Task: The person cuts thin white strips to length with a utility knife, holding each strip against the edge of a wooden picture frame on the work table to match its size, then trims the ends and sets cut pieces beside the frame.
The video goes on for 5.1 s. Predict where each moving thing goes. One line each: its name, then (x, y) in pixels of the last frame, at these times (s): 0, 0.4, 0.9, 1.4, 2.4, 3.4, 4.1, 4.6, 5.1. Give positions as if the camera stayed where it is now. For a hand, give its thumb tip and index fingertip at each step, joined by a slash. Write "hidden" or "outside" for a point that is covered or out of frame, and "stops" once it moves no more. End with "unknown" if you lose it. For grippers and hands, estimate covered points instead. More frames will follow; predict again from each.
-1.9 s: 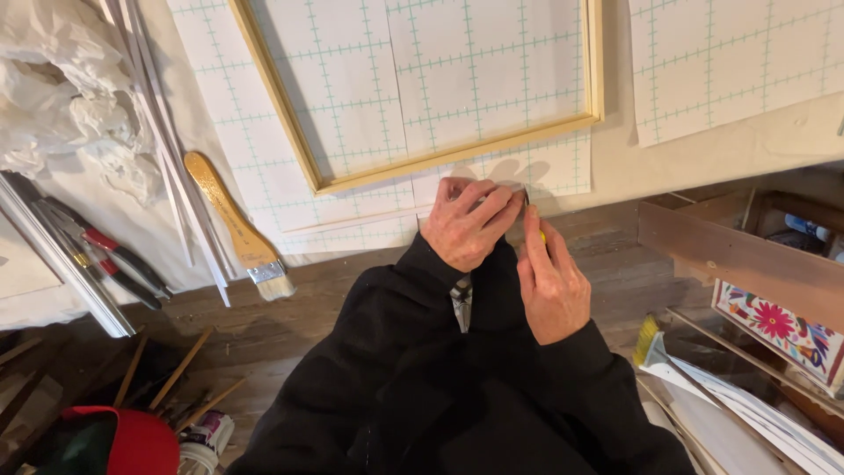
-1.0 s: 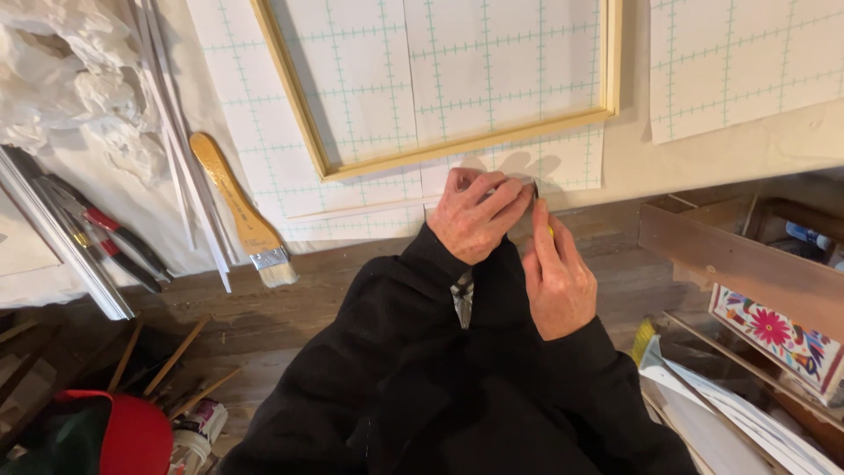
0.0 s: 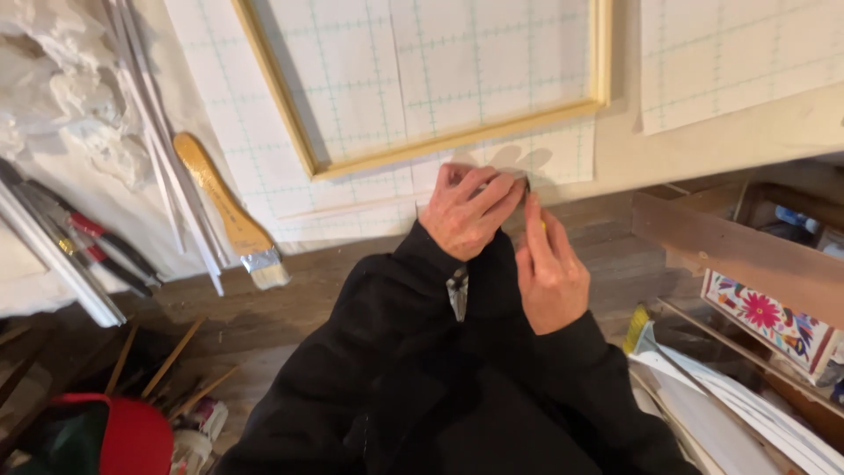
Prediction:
thin white strip: (401, 201) (407, 198) (408, 206) (406, 206) outside outside outside outside outside
yellow and black utility knife: (543, 243) (543, 246) (572, 209) (609, 218) (565, 288) outside outside outside outside
left hand: (504, 210)/(521, 179) (505, 208)/(524, 180) (504, 212)/(521, 189) (505, 211)/(519, 194) outside outside outside outside outside
right hand: (525, 242)/(532, 195) (526, 237)/(541, 196) (543, 203)/(581, 150) (578, 203)/(609, 169) (526, 282)/(545, 262) outside outside outside outside

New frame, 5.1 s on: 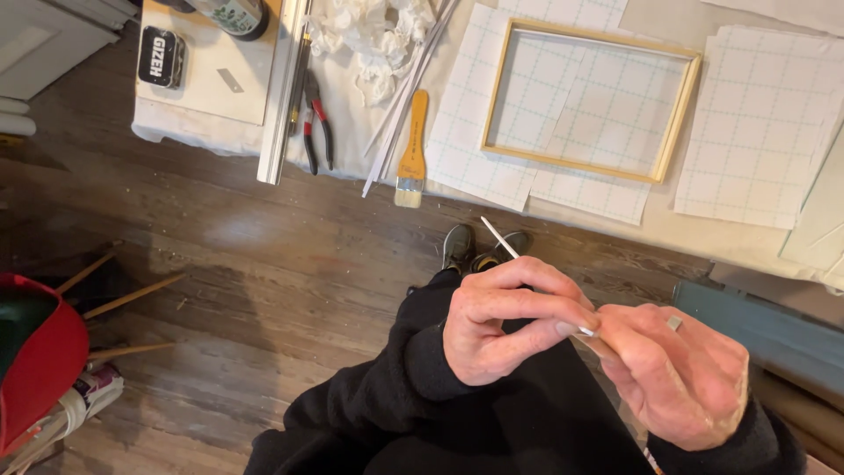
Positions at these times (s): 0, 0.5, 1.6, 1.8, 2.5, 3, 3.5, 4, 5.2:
thin white strip: (527, 269) (539, 261) (519, 259) (535, 268) (513, 274) (500, 278) (529, 258) (532, 192) (534, 188)
yellow and black utility knife: (640, 376) (649, 384) (665, 371) (661, 372) (645, 356) (632, 354) (637, 336) (617, 319) (606, 252)
left hand: (569, 326)/(586, 319) (574, 335)/(590, 331) (595, 336)/(610, 325) (600, 337)/(615, 325) (587, 326)/(603, 313) (577, 316)/(594, 306) (595, 290)/(610, 283) (600, 217)/(622, 201) (590, 214)/(611, 197)
right hand: (593, 323)/(603, 310) (581, 338)/(606, 321) (600, 339)/(621, 320) (598, 335)/(618, 320) (592, 323)/(604, 310) (591, 318)/(595, 309) (603, 308)/(600, 306) (632, 287)/(620, 269) (593, 244)/(615, 211)

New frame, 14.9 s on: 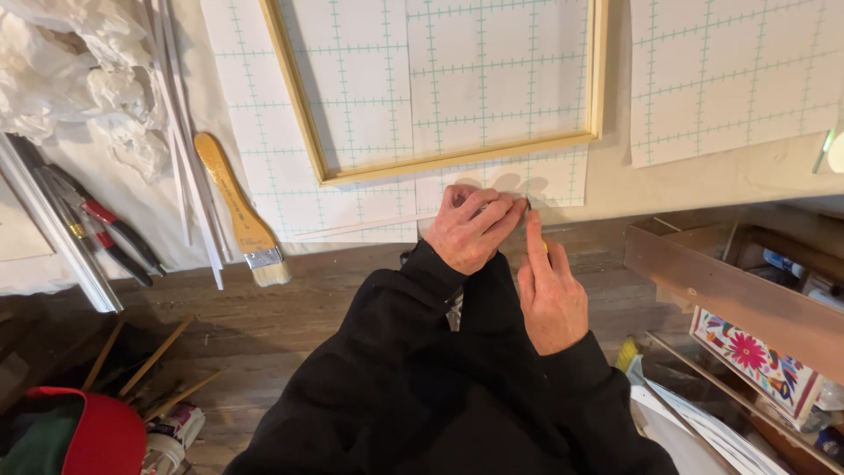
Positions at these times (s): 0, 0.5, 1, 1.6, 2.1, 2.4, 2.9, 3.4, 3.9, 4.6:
yellow and black utility knife: (543, 265) (543, 260) (544, 262) (546, 270) (545, 266) (547, 259) (541, 260) (537, 263) (539, 264) (562, 274)
right hand: (526, 264)/(536, 215) (525, 266)/(534, 215) (529, 260)/(540, 211) (527, 264)/(537, 214) (526, 261)/(537, 212) (531, 265)/(532, 214) (521, 254)/(534, 209) (519, 256)/(531, 212) (519, 262)/(530, 214) (547, 276)/(586, 230)

